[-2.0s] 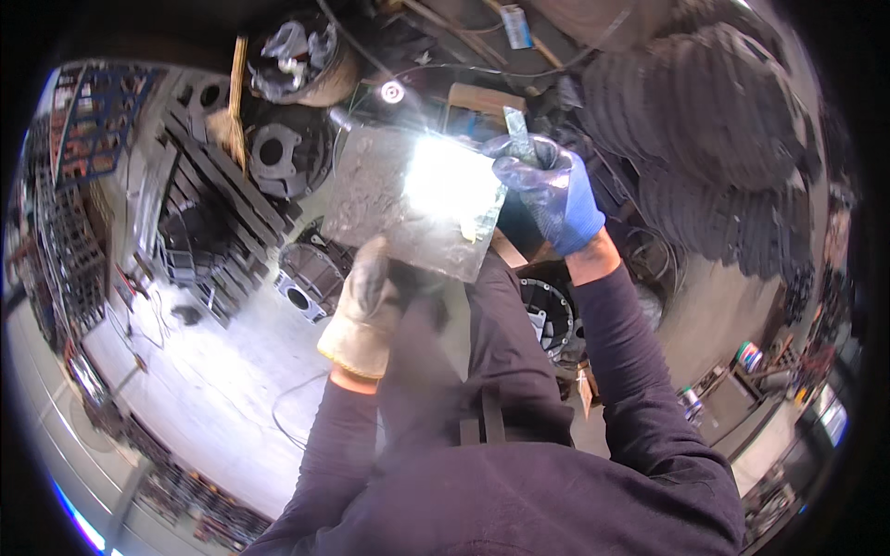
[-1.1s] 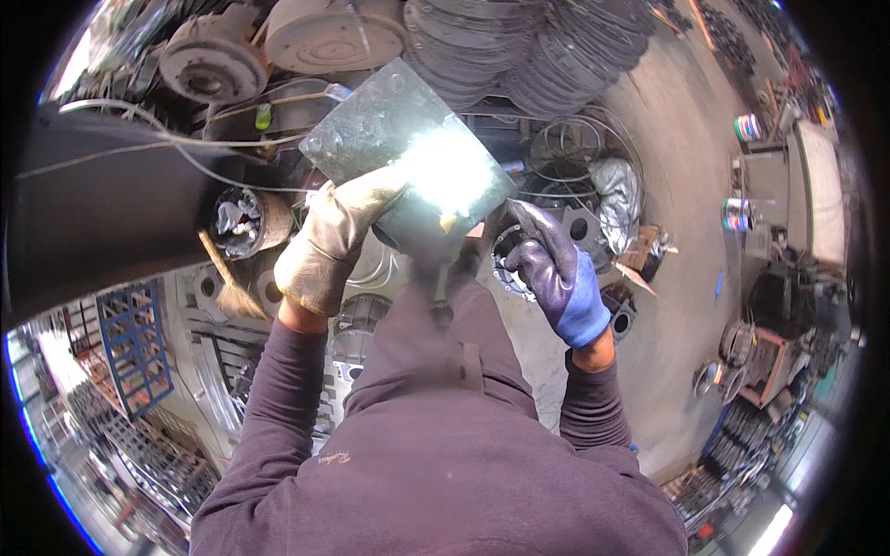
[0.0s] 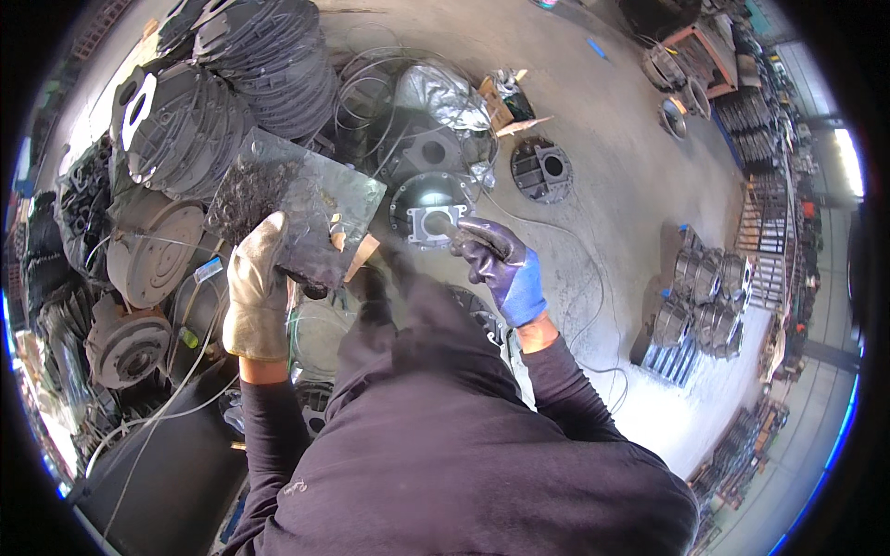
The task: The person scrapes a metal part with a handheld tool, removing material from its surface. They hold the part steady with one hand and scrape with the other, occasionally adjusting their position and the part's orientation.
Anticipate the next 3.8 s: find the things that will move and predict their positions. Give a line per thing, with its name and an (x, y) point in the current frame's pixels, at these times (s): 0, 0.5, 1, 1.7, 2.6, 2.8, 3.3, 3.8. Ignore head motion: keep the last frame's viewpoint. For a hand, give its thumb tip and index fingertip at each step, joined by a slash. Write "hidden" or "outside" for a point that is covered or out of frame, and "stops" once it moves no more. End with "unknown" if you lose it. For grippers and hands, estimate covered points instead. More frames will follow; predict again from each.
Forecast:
square metal plate smeared with putty: (296, 208) (298, 219) (343, 266) (210, 254) (173, 288) (157, 342) (211, 280) (237, 232)
small flat metal scraper: (453, 229) (456, 227) (485, 229) (519, 231) (436, 207) (380, 191) (275, 236) (296, 231)
left hand: (272, 219)/(304, 219) (260, 233)/(296, 226) (342, 292)/(348, 270) (223, 288)/(201, 264) (171, 319)/(143, 291) (168, 366)/(139, 345) (216, 316)/(212, 292) (238, 284)/(240, 248)
right hand: (472, 251)/(463, 222) (465, 256)/(471, 223) (498, 210)/(493, 185) (532, 254)/(535, 232) (455, 223)/(452, 205) (396, 197)/(394, 178) (297, 247)/(288, 221) (321, 238)/(306, 212)

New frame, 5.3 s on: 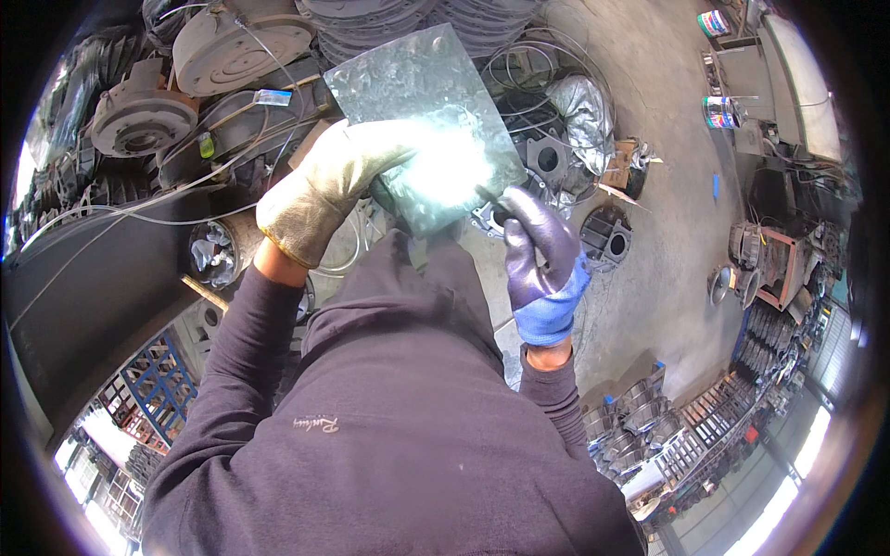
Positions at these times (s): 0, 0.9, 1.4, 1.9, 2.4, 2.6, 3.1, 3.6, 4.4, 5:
square metal plate smeared with putty: (424, 128) (411, 128) (408, 127) (409, 137) (411, 138) stops
small flat metal scraper: (494, 199) (485, 193) (483, 195) (477, 206) (468, 220) (480, 213) (485, 220) (479, 219) (487, 204) (483, 208)
left hand: (389, 158)/(424, 134) (374, 158)/(413, 134) (368, 163)/(405, 135) (367, 166)/(406, 141) (379, 167)/(408, 141) (374, 165)/(409, 138) (369, 164)/(417, 139) (370, 165)/(419, 135) (386, 156)/(414, 135) (390, 158)/(413, 137)
right hand: (512, 223)/(513, 197) (497, 221)/(498, 195) (499, 220)/(507, 194) (500, 231)/(501, 204) (493, 245)/(489, 220) (501, 243)/(498, 214) (499, 244)/(504, 214) (499, 244)/(497, 219) (501, 231)/(501, 201) (500, 239)/(497, 213)

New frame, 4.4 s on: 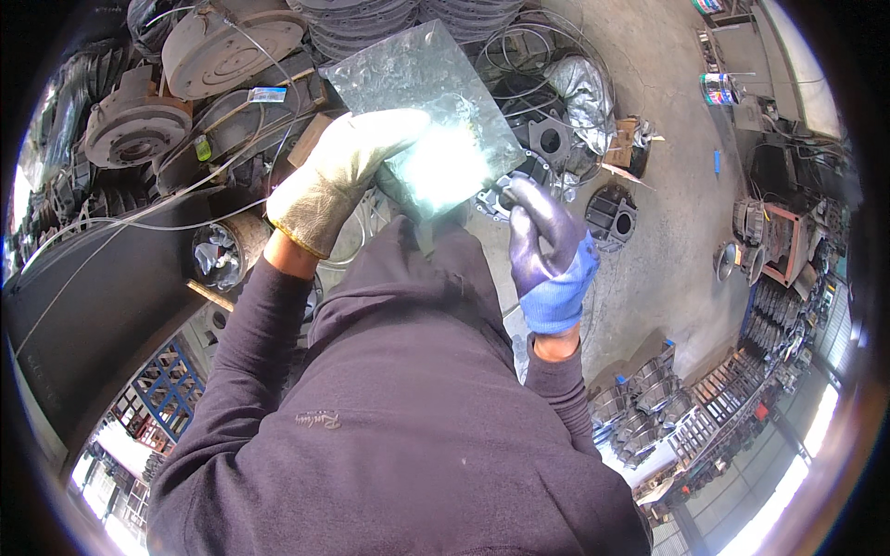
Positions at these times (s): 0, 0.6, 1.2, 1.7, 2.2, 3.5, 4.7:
square metal plate smeared with putty: (423, 118) (423, 121) (430, 119) (431, 124) (434, 131) (442, 132) (443, 132)
small flat metal scraper: (501, 188) (497, 192) (498, 200) (501, 197) (515, 205) (505, 231) (508, 216)
left hand: (392, 144)/(420, 121) (397, 145)/(420, 123) (403, 143)/(424, 122) (392, 155)/(430, 128) (408, 157)/(430, 134) (405, 160)/(444, 135) (413, 160)/(437, 142)
right hand: (516, 214)/(515, 184) (515, 223)/(512, 196) (517, 228)/(516, 202) (525, 225)/(526, 198) (526, 235)/(529, 207) (525, 255)/(528, 231) (526, 246)/(527, 222)

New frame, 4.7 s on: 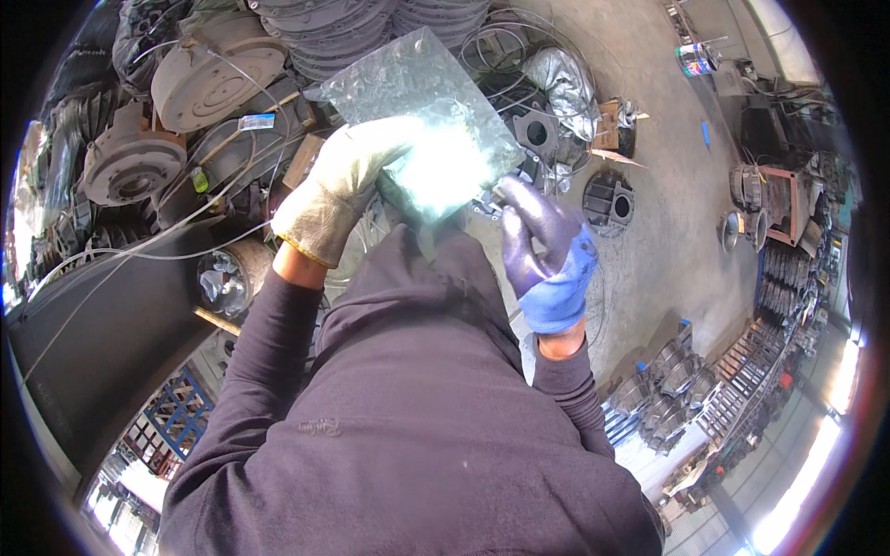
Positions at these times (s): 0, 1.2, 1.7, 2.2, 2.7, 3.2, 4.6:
square metal plate smeared with putty: (421, 122) (436, 126) (496, 128) (637, 173) (706, 253) (734, 287) (767, 246)
small flat metal scraper: (492, 188) (502, 196) (558, 198) (675, 225) (720, 318) (734, 338) (783, 290)
left hand: (396, 152)/(416, 132) (413, 134)/(431, 124) (482, 147)/(490, 146) (629, 199)/(632, 188) (696, 257)/(702, 256) (727, 282)/(737, 283) (770, 243)/(765, 244)
right hand: (516, 217)/(510, 190) (519, 221)/(520, 193) (554, 238)/(580, 204) (669, 247)/(681, 230) (717, 335)/(716, 324) (733, 343)/(733, 341) (784, 298)/(783, 290)

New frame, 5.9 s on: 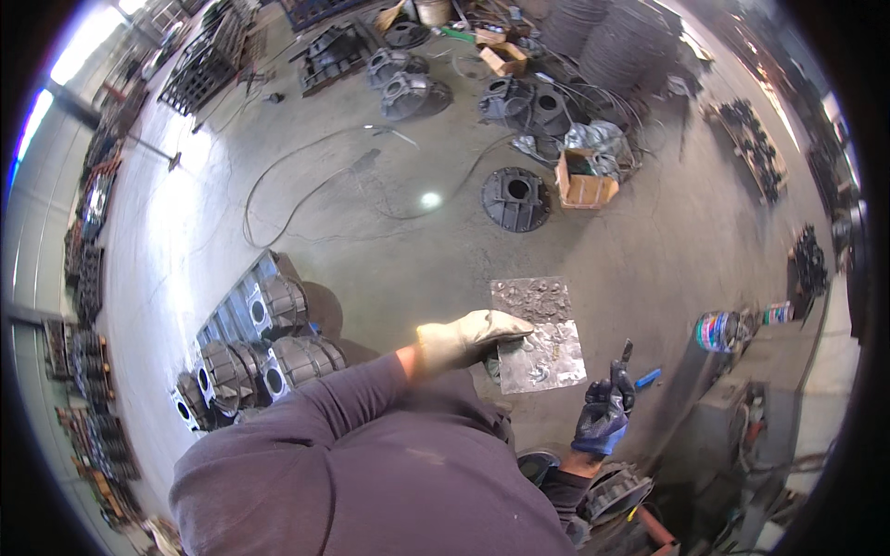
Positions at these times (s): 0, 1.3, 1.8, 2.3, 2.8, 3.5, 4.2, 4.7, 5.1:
square metal plate smeared with putty: (537, 334) (481, 200) (490, 249) (500, 285) (511, 290) (548, 285) (596, 241) (618, 232) (628, 246)
left hand: (508, 341)/(526, 329) (358, 230)/(375, 246) (361, 220)/(359, 231) (373, 236)/(376, 235) (375, 250)/(376, 249) (406, 220)/(404, 222) (474, 169)/(470, 177) (490, 173)/(477, 178) (501, 172)/(487, 178)
right hand: (615, 386)/(627, 369) (523, 197)/(514, 197) (511, 271)/(508, 265) (522, 312)/(519, 305) (538, 316)/(532, 308) (571, 310)/(567, 304) (613, 266)/(609, 265) (628, 250)/(626, 249) (638, 265)/(635, 265)

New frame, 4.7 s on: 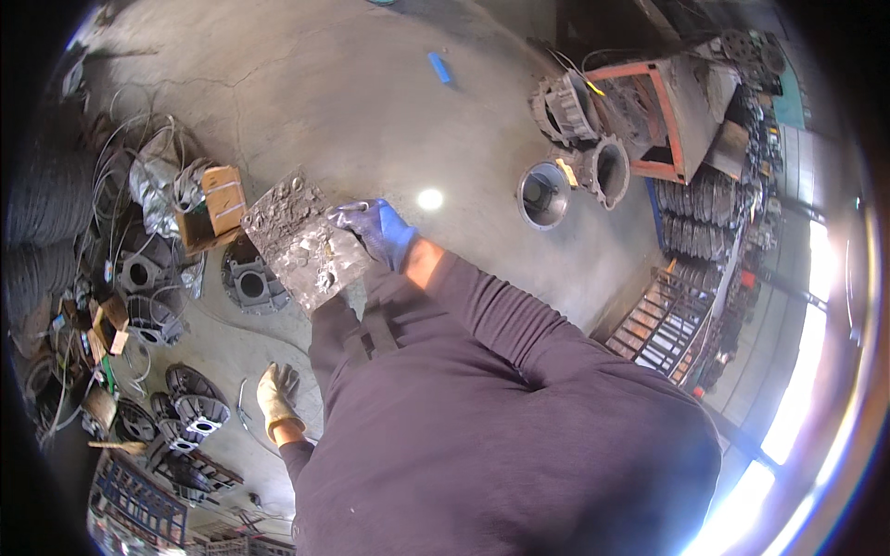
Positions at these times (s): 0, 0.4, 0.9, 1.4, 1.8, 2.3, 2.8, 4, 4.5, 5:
square metal plate smeared with putty: (306, 242) (321, 222) (312, 234) (347, 259) (436, 271) (521, 273) (489, 264) (505, 268) (506, 262) (510, 258)
round gray metal bell housing: (542, 196) (542, 196) (542, 196) (542, 196) (542, 196) (542, 196) (537, 195) (498, 239) (519, 243) (525, 241)
left hand: (271, 365)/(274, 364) (267, 358)/(271, 358) (280, 371)/(284, 370) (251, 357)/(255, 356) (243, 309)/(247, 310) (442, 206)/(430, 191) (501, 166)/(493, 162) (444, 210)/(440, 207) (479, 218)/(470, 209) (505, 219)/(500, 205)
right hand: (328, 225)/(323, 218) (346, 204)/(340, 197) (332, 211)/(327, 207) (386, 264)/(377, 251) (467, 288)/(460, 278) (531, 293)/(528, 287) (497, 286)/(489, 288) (507, 288)/(505, 289) (509, 281)/(506, 282) (515, 278)/(509, 277)

